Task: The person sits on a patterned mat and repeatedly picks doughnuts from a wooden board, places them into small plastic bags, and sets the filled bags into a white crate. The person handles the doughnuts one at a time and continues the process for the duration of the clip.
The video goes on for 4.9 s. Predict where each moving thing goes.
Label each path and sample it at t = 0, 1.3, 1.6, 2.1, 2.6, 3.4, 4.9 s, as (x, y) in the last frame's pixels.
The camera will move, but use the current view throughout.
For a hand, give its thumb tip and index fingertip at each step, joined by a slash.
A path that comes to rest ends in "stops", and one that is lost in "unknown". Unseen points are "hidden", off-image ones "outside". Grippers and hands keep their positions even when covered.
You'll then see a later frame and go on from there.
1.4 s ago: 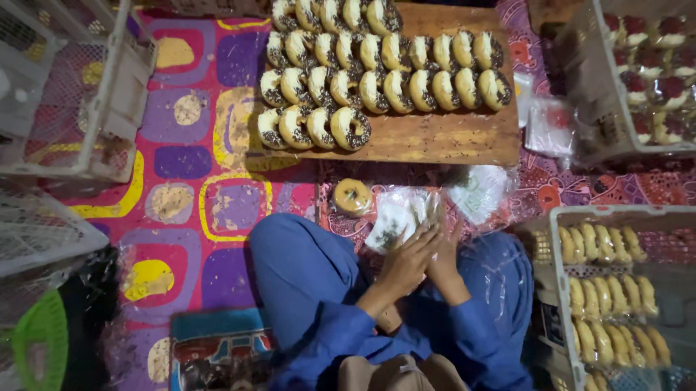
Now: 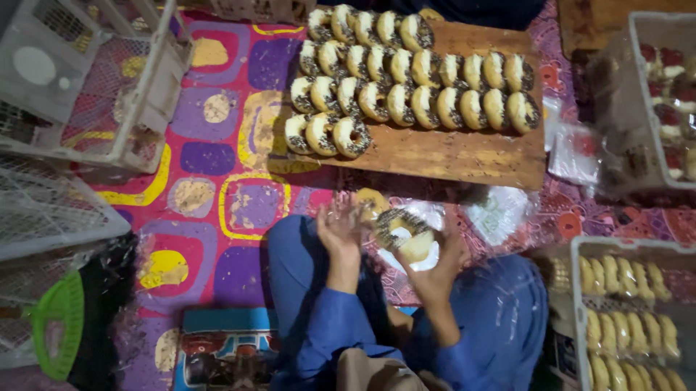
cream and sprinkle doughnut: (405, 235) (436, 306) (433, 258) (375, 247) (371, 261) (337, 243) (371, 208)
cream and sprinkle doughnut: (350, 137) (350, 137) (350, 137) (350, 137) (350, 137) (350, 137) (368, 143)
small clear plastic bag: (381, 226) (436, 300) (432, 259) (383, 249) (375, 264) (340, 245) (371, 208)
small clear plastic bag: hidden hidden hidden (417, 245) (417, 245) (417, 245) (317, 228)
left hand: (318, 206)/(331, 200) (427, 284)/(419, 272) (427, 266)/(424, 252) (372, 265)/(372, 258) (369, 278)/(367, 271) (322, 247)/(316, 255) (287, 218)/(297, 213)
right hand: (395, 251)/(447, 213) (461, 272)/(466, 247) (434, 272)/(440, 264) (445, 239)/(444, 231) (440, 234)/(445, 218) (388, 255)/(393, 258) (354, 152)/(399, 130)

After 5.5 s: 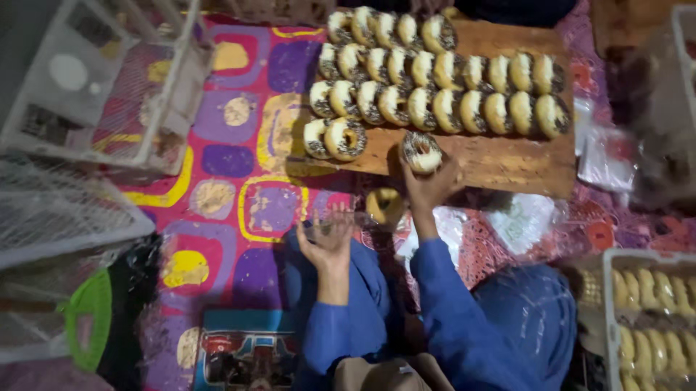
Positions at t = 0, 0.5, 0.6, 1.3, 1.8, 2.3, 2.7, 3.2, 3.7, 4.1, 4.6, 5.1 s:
cream and sprinkle doughnut: (421, 153) (392, 242) (393, 244) (436, 306) (464, 318) (365, 273) (342, 266) (385, 204) hidden hidden hidden hidden
stack of bagged doughnuts: (384, 210) (384, 210) (384, 210) (384, 210) (384, 210) (384, 210) (384, 210) (383, 213) (537, 355) outside outside outside
small clear plastic bag: (332, 228) (383, 232) (380, 230) (428, 288) (450, 293) (363, 260) (341, 265) (383, 205) hidden hidden hidden hidden
left hand: (297, 225)/(314, 209) (353, 230)/(371, 201) (353, 226)/(373, 196) (409, 248)/(413, 233) (445, 298)/(442, 287) (350, 222)/(350, 224) (325, 274)/(322, 283) (377, 193)/(378, 193) outside/(516, 306) outside/(624, 346) (490, 285)/(482, 255) (442, 276)/(444, 263)
right hand: (404, 161)/(454, 144) (387, 259)/(429, 205) (385, 259)/(431, 207) (431, 281)/(424, 244) (450, 299)/(454, 293) (396, 258)/(392, 240) (360, 274)/(360, 279) (385, 202)/(410, 198) (482, 390)/(532, 328) outside outside outside

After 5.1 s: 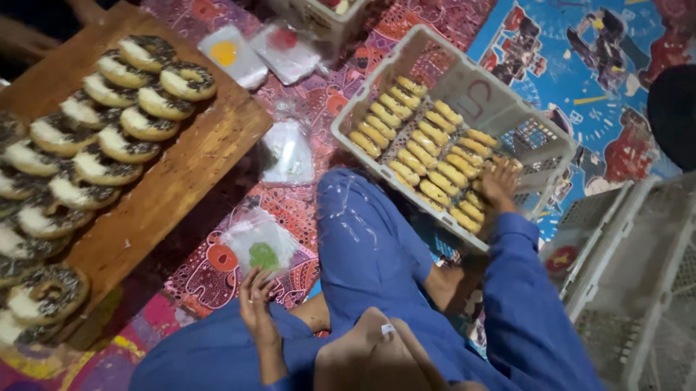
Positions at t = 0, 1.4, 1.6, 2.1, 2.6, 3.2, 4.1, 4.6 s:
cream and sprinkle doughnut: (49, 294) (49, 294) (49, 294) (49, 294) (108, 247) (130, 243) (168, 327) (269, 342)
small clear plastic bag: (261, 248) (260, 258) (257, 258) (178, 315) outside (147, 362) (152, 334) (261, 350)
left hand: (254, 287)/(253, 270) (211, 386)/(200, 379) (230, 315)/(206, 310) (135, 338)/(129, 313) outside (126, 389)/(129, 364) (174, 339)/(149, 292) (231, 323)/(230, 321)
right hand: (483, 162)/(506, 152) (256, 244)/(256, 236) (263, 256)/(266, 251) (208, 299)/(181, 279) (128, 264)/(82, 226) (118, 280)/(129, 211) (209, 343)/(193, 275) (256, 316)/(218, 301)

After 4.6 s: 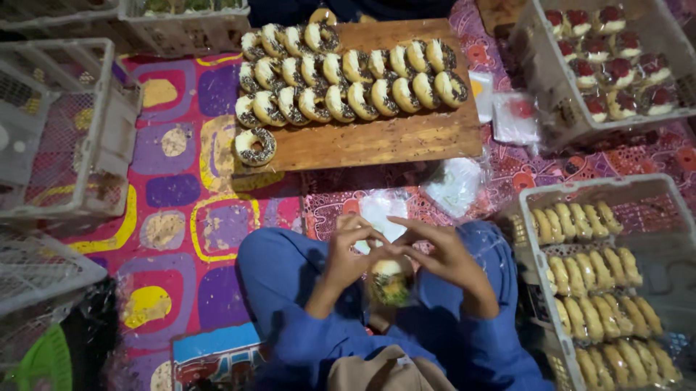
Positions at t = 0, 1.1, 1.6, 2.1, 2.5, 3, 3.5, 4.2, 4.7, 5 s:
cream and sprinkle doughnut: (390, 280) (312, 230) (326, 206) stops
cream and sprinkle doughnut: (254, 147) (254, 147) (254, 147) (254, 147) (254, 147) (254, 147) (254, 147) (366, 174) (334, 224) (348, 227)
small clear plastic bag: (390, 278) (312, 229) (326, 206) stops
small clear plastic bag: hidden (374, 227) (374, 227) (378, 219) (383, 205) (224, 232) (210, 261) (286, 221) (328, 223) (332, 221)
left hand: (378, 245)/(378, 244) (285, 225)/(285, 231) (315, 207)/(309, 210) (386, 238)/(362, 223) (404, 238)/(405, 225) (215, 230)/(222, 226) (178, 272)/(202, 252) (258, 221)/(281, 208) (314, 222)/(322, 197) (339, 244)/(346, 191)
right hand: (404, 255)/(394, 223) (332, 215)/(330, 227) (379, 233)/(388, 224) (386, 216)/(388, 217) (395, 231)/(387, 208) (259, 177)/(283, 158) (371, 158)/(400, 128) (357, 189)/(409, 151) (336, 249)/(371, 197) (364, 251)/(415, 211)

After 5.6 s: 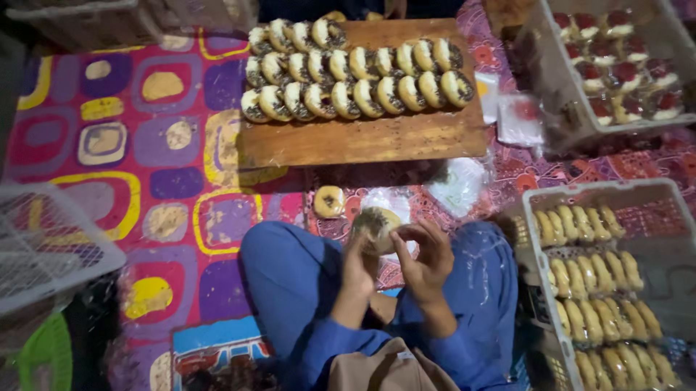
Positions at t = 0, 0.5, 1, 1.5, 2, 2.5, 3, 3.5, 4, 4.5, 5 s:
cream and sprinkle doughnut: (375, 229) (407, 229) (324, 230) (298, 260) (331, 202) stops
cream and sprinkle doughnut: (457, 88) (457, 88) (457, 88) (457, 88) (457, 88) (457, 88) (457, 88) (457, 88) (478, 134) (434, 149) (344, 225)
small clear plastic bag: (375, 229) (406, 232) (327, 230) (298, 260) (331, 202) stops
small clear plastic bag: hidden hidden (388, 227) (388, 227) (388, 227) (383, 227) (401, 234) (314, 180) (302, 214) (321, 218) (338, 220)
left hand: (359, 229)/(366, 214) (405, 255)/(400, 247) (313, 230)/(309, 230) (281, 262)/(277, 269) (319, 202)/(314, 198) (347, 236)/(341, 227) (405, 232)/(411, 232) (300, 176)/(308, 172) (274, 216)/(296, 205) (293, 217)/(313, 204) (327, 225)/(331, 197)
right hand: (399, 236)/(430, 213) (419, 245)/(414, 234) (435, 222)/(426, 190) (319, 266)/(321, 270) (372, 215)/(368, 205) (372, 210)/(364, 202) (408, 256)/(396, 235) (431, 129)/(445, 123) (466, 146)/(514, 113) (418, 161)/(470, 133) (343, 250)/(381, 190)

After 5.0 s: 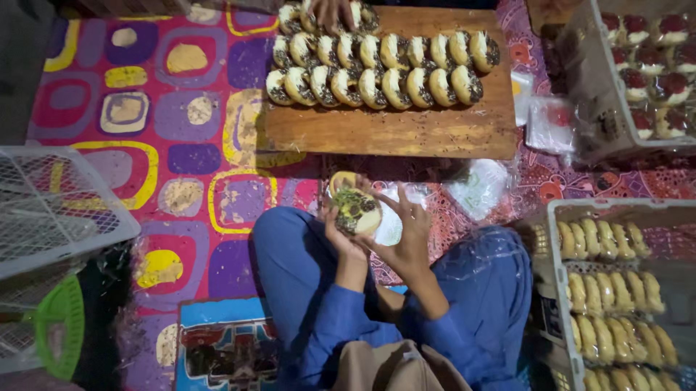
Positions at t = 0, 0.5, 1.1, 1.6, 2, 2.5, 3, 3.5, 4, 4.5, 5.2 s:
cream and sprinkle doughnut: (345, 189) (345, 189) (345, 189) (345, 189) (345, 189) (345, 189) (345, 189) (356, 184) (433, 194) (669, 239) (648, 221)
cream and sprinkle doughnut: (344, 182) (344, 182) (344, 182) (344, 182) (344, 182) (351, 186) (486, 221) (609, 234) stops
cream and sprinkle doughnut: (358, 213) (398, 237) (368, 239) (345, 241) (312, 256) (610, 247) (574, 235) stops
small clear plastic bag: (345, 189) (345, 189) (345, 189) (345, 189) (345, 189) (345, 189) (345, 189) (356, 184) (433, 194) (669, 239) (648, 221)
small clear plastic bag: (344, 182) (344, 182) (344, 182) (344, 182) (344, 182) (351, 186) (486, 221) (609, 234) stops
small clear plastic bag: (352, 207) (395, 239) (403, 253) (344, 236) (311, 256) (610, 247) (574, 235) stops
left hand: (341, 211)/(346, 183) (368, 226)/(364, 203) (394, 260)/(401, 241) (323, 199)/(323, 202) (294, 261)/(291, 271) (357, 207)/(356, 169) (489, 223)/(493, 210) (383, 205)/(370, 165) (441, 200)/(436, 190) (414, 185)/(423, 190) (347, 219)/(363, 223)
right hand: (355, 238)/(401, 180) (401, 250)/(397, 222) (404, 263)/(408, 251) (385, 236)/(374, 211) (334, 261)/(339, 258) (618, 243)/(647, 244) (543, 250)/(564, 217) (621, 236)/(638, 245) (556, 239)/(575, 223) (692, 237)/outside (418, 224)/(416, 215)

